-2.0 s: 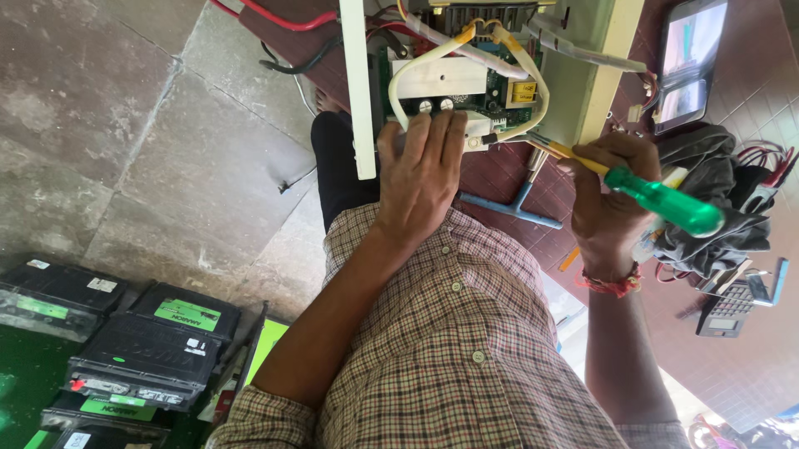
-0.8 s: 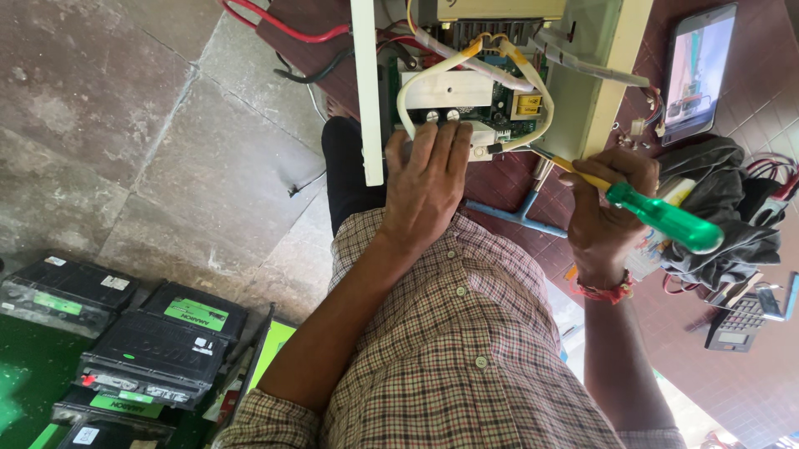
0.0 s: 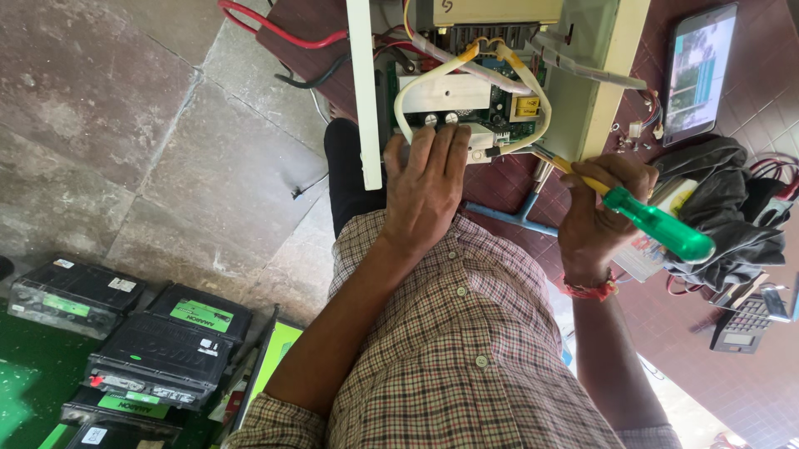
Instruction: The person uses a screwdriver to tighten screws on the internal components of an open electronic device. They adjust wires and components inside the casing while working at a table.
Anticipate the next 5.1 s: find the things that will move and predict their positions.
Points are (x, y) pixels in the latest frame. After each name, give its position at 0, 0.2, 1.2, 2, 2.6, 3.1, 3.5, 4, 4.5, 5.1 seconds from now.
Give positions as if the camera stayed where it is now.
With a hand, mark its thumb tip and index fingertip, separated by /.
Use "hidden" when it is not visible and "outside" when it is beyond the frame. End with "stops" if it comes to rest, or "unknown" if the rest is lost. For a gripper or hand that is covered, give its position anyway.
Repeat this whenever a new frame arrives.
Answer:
green-handled screwdriver with yellow shaft: (624, 203) (629, 187) (628, 196) (631, 194) (635, 191) (636, 184) (638, 177) (639, 180) (634, 188) (602, 206)
right hand: (564, 171)/(576, 166) (569, 166)/(577, 161) (566, 172)/(573, 166) (571, 171)/(576, 164) (575, 167)/(582, 162) (575, 165)/(581, 159) (574, 164)/(577, 161) (573, 165)/(578, 161) (570, 172)/(581, 162) (539, 176)/(569, 167)

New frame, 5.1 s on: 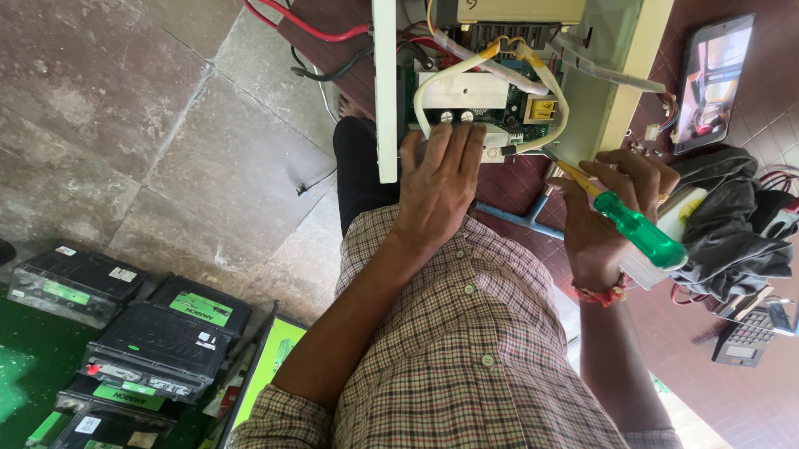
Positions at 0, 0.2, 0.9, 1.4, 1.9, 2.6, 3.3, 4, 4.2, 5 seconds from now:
green-handled screwdriver with yellow shaft: (614, 208) (624, 206) (677, 213) (606, 193) stops
left hand: (480, 149)/(481, 124) (479, 149)/(479, 124) (478, 151)/(480, 124) (480, 151)/(481, 123) (477, 154)/(482, 126) (481, 152)/(483, 125) (475, 161)/(480, 125) (469, 161)/(474, 123) (470, 162)/(474, 123) (472, 148)/(472, 124)
right hand: (552, 176)/(582, 167) (569, 174)/(576, 170) (625, 221)/(623, 225) (580, 216)/(607, 213) (542, 170)/(550, 144) (549, 149)/(559, 144) (542, 154)/(559, 141) (540, 148)/(552, 138) (539, 151)/(554, 136) (547, 145)/(552, 154)

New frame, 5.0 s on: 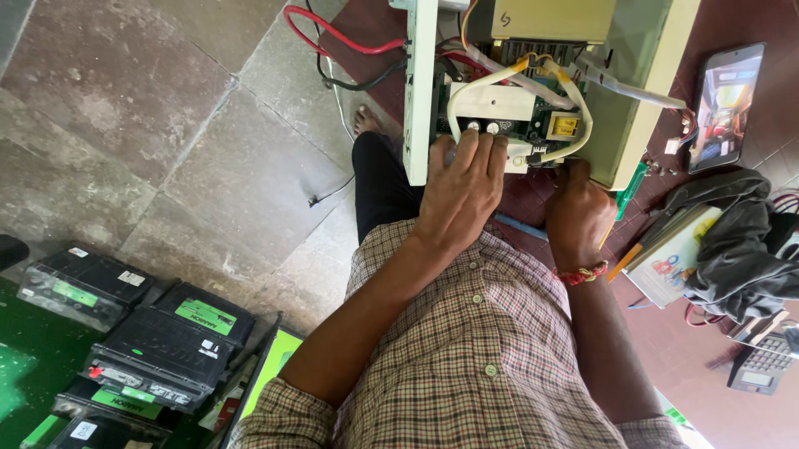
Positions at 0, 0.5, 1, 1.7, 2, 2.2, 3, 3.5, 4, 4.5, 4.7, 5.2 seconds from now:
left hand: (494, 162)/(497, 139) (491, 169)/(496, 140) (485, 171)/(491, 143) (494, 178)/(497, 150) stops
right hand: (564, 165)/(569, 174) (563, 171)/(566, 171) (555, 197)/(554, 195) (534, 242)/(528, 236) (541, 232)/(541, 223) (546, 230)/(545, 220) (571, 194)/(572, 188) (563, 179)/(566, 170) (557, 178)/(562, 169) stops

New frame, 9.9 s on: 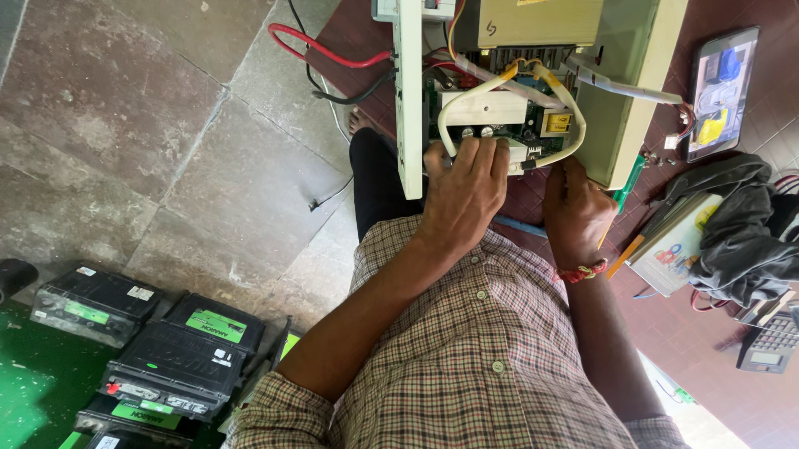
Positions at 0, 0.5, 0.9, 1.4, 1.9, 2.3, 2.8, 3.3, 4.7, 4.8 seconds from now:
left hand: (498, 168)/(500, 145) (496, 170)/(499, 145) (495, 169)/(498, 144) (496, 172)/(499, 144) (494, 169)/(499, 143) (497, 166)/(502, 140) (494, 168)/(500, 142) (491, 172)/(498, 145) (492, 181)/(497, 150) (495, 187)/(501, 157)
right hand: (559, 164)/(564, 159) (559, 164)/(563, 160) (557, 165)/(565, 156) (558, 163)/(562, 161) (559, 162)/(562, 157) (562, 160)/(565, 155) (563, 160)/(567, 158) (555, 161)/(561, 162) (672, 161)/(667, 154) (666, 154)/(661, 151)

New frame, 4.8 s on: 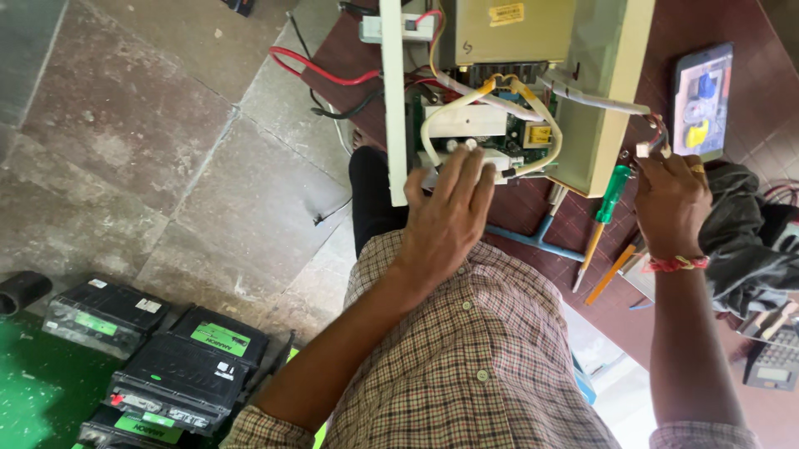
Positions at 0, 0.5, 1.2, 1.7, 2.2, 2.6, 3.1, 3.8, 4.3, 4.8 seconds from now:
left hand: (482, 196)/(487, 168) (475, 210)/(474, 187) (415, 185)/(409, 159) (416, 177)/(415, 164) (420, 178)/(417, 158) (418, 182)/(417, 158) (437, 178)/(411, 141) (436, 131)/(434, 140) (442, 157)/(440, 157) (420, 147)/(418, 130)
right hand: (649, 168)/(644, 166) (720, 168)/(715, 158) (486, 194)/(485, 183) (471, 206)/(470, 186) (472, 208)/(471, 185) (474, 208)/(471, 188) (499, 142)/(496, 126) (456, 43)/(453, 30) (431, 69)/(427, 56) (448, 160)/(443, 166)

